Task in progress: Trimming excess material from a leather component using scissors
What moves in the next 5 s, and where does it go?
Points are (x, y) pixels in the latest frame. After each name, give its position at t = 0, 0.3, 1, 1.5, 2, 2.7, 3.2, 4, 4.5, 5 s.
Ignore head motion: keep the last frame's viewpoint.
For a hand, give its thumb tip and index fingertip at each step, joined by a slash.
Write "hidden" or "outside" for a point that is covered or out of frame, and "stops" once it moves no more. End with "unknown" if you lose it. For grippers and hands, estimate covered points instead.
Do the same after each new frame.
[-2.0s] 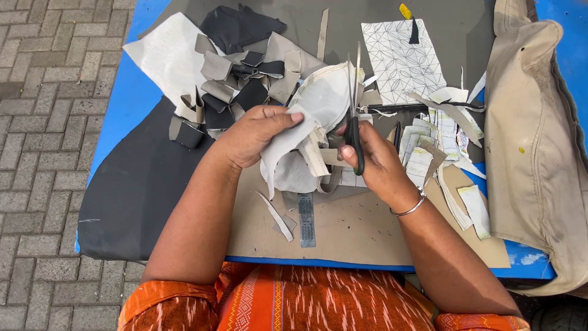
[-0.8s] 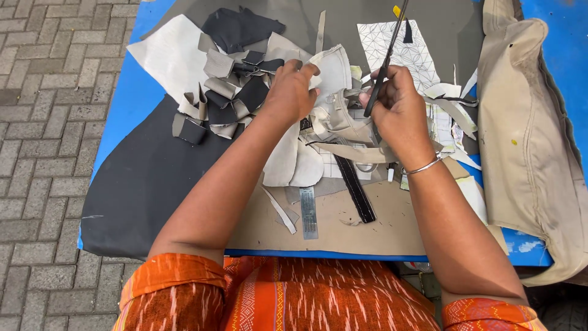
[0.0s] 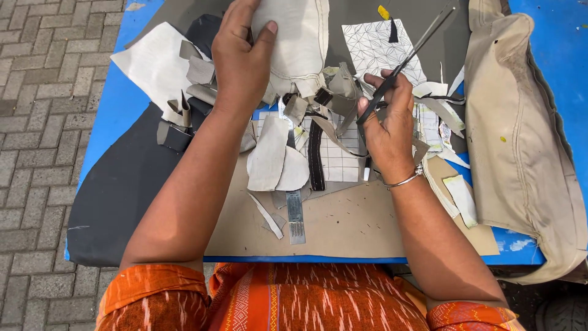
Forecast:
black-handled scissors: (395, 75) (360, 111) (353, 88) (316, 131) (375, 82) (311, 125) (302, 137) (301, 139) (302, 138) (306, 135)
white oval leather piece with stitched seam: (294, 39) (286, 65) (295, 99) (303, 149) (310, 131) (275, 73) (254, 65) (248, 62) (253, 63) (254, 66)
left hand: (270, 24)/outside (283, 98)/(257, 51) (301, 128)/(298, 104) (265, 126)/(308, 114) (294, 122)/(298, 106) (283, 90)/(252, 56) (277, 97)/(236, 58) (284, 102)/(238, 64) (292, 106)/(253, 70) (291, 104)/(257, 72)
right hand: (362, 100)/(384, 75) (318, 141)/(329, 102) (326, 122)/(348, 87) (340, 122)/(335, 113) (347, 109)/(376, 75) (306, 152)/(306, 145) (301, 161)/(296, 159) (299, 161)/(297, 162) (299, 166)/(295, 161) (310, 153)/(299, 156)

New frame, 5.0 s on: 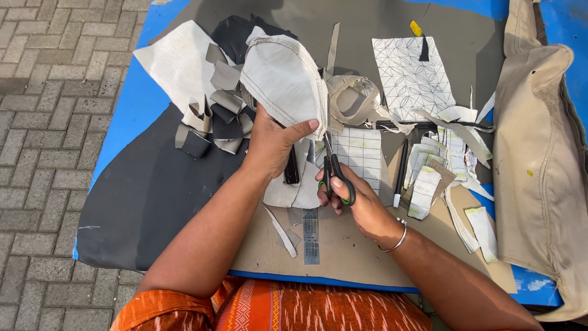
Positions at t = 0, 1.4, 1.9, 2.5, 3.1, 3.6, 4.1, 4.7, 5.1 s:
black-handled scissors: (331, 156) (334, 156) (335, 155) (338, 156) (342, 153) (342, 152) (334, 156) (336, 154) (341, 152)
white oval leather piece with stitched seam: (285, 83) (290, 87) (292, 88) (296, 91) (300, 96) (299, 98) (297, 98) (300, 100) (302, 100)
left hand: (317, 123)/(285, 86) (326, 132)/(299, 97) (331, 136)/(304, 100) (332, 139)/(307, 103) (333, 145)/(318, 112) (329, 149)/(319, 119) (327, 128)/(308, 103) (332, 132)/(315, 107) (330, 133)/(315, 107)

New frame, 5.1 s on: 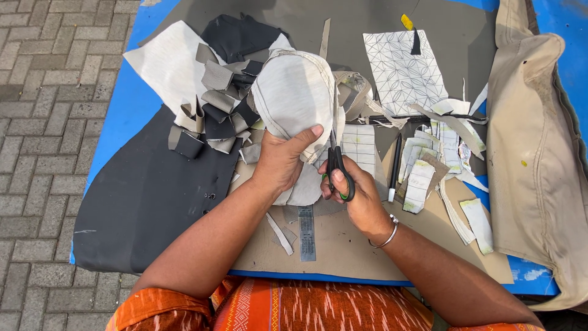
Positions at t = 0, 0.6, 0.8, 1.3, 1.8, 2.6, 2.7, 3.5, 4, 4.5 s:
black-handled scissors: (334, 147) (334, 147) (337, 148) (334, 148) (328, 149) (332, 148) (333, 149) (330, 151) (321, 156) (324, 154)
white oval leather piece with stitched seam: (294, 97) (293, 96) (296, 100) (291, 102) (289, 105) (296, 109) stops
left hand: (323, 129)/(307, 103) (321, 134)/(305, 106) (323, 137)/(309, 107) (313, 137)/(307, 112) (318, 119)/(303, 109) (323, 129)/(310, 119) (324, 130)/(310, 119) (300, 111)/(296, 105) (315, 114)/(308, 108) (317, 118)/(308, 112)
right hand: (335, 169)/(322, 173) (332, 171)/(323, 174) (338, 170)/(323, 172) (333, 169)/(324, 172) (327, 172)/(318, 175) (332, 171)/(325, 172) (332, 172)/(324, 174) (324, 178)/(325, 174) (316, 184)/(314, 180) (321, 179)/(315, 177)

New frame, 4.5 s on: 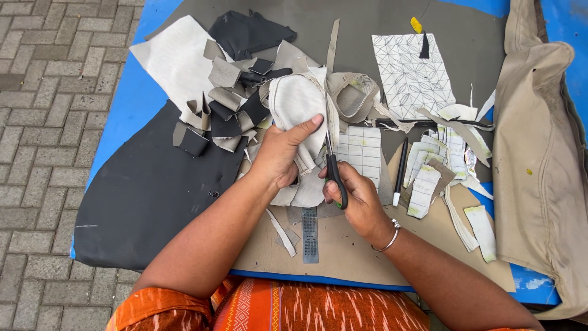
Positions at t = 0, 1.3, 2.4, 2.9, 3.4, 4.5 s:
left hand: (326, 120)/(316, 113) (325, 120)/(315, 110) (329, 122)/(319, 112) (329, 121)/(320, 112) (328, 121)/(320, 114) (330, 136)/(325, 124)
right hand: (327, 181)/(321, 178) (326, 182)/(321, 178) (321, 181)/(320, 166) (334, 176)/(322, 172) (333, 178)/(324, 178) (334, 175)/(326, 177)

